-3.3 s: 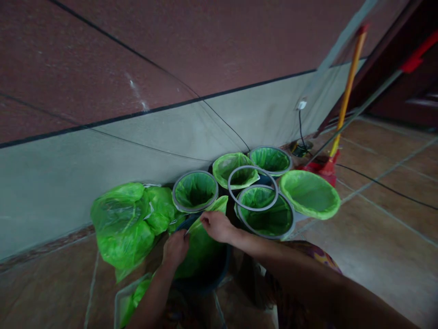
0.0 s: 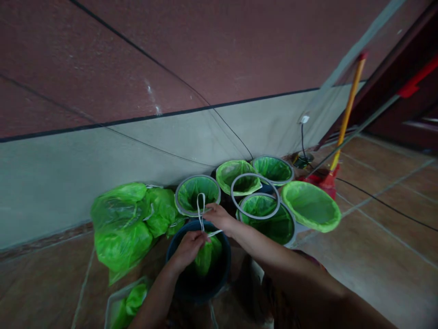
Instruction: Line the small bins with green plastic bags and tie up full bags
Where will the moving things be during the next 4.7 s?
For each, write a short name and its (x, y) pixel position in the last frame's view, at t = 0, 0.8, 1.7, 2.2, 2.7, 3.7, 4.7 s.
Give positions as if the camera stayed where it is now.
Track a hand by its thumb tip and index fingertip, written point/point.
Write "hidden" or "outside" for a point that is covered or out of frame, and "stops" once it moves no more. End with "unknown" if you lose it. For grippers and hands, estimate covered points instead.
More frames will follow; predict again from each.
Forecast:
green drawstring trash bag with contents: (207, 255) (203, 252) (202, 246) (203, 248) (199, 250) (205, 254) (201, 257)
left hand: (208, 234)/(209, 244) (193, 234)/(203, 232) (188, 224)/(192, 223) (192, 225)/(193, 224) (175, 232)/(178, 239) (201, 228)/(200, 233) (193, 232)/(195, 230)

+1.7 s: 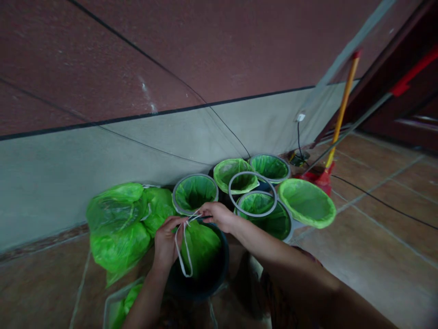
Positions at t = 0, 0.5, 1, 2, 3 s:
green drawstring trash bag with contents: (200, 245) (202, 247) (198, 249) (203, 252) (200, 256)
left hand: (186, 223)/(190, 223) (190, 224)/(191, 224) (173, 232)/(176, 239) (199, 227)/(198, 232) (191, 231)/(194, 229)
right hand: (201, 210)/(201, 212) (212, 191)/(215, 200) (208, 212)/(213, 216) (197, 227)/(190, 231) (199, 229)/(197, 236)

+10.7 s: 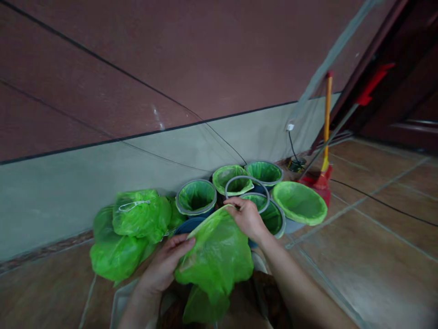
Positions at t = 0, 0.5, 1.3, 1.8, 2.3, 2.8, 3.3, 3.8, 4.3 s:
empty green plastic bag: (216, 260) (201, 248) (201, 228) (202, 220) (202, 221) (196, 230) (201, 232) (203, 229) (207, 238)
left hand: (196, 240)/(196, 242) (173, 220)/(172, 219) (143, 212)/(143, 216) (171, 219)/(157, 204) (154, 216)/(156, 217) (153, 211)/(152, 213) (190, 217)/(184, 201) (173, 212)/(176, 213) (187, 216)/(192, 213)
right hand: (228, 206)/(223, 203) (196, 236)/(199, 212) (228, 197)/(227, 198) (222, 196)/(223, 202) unknown

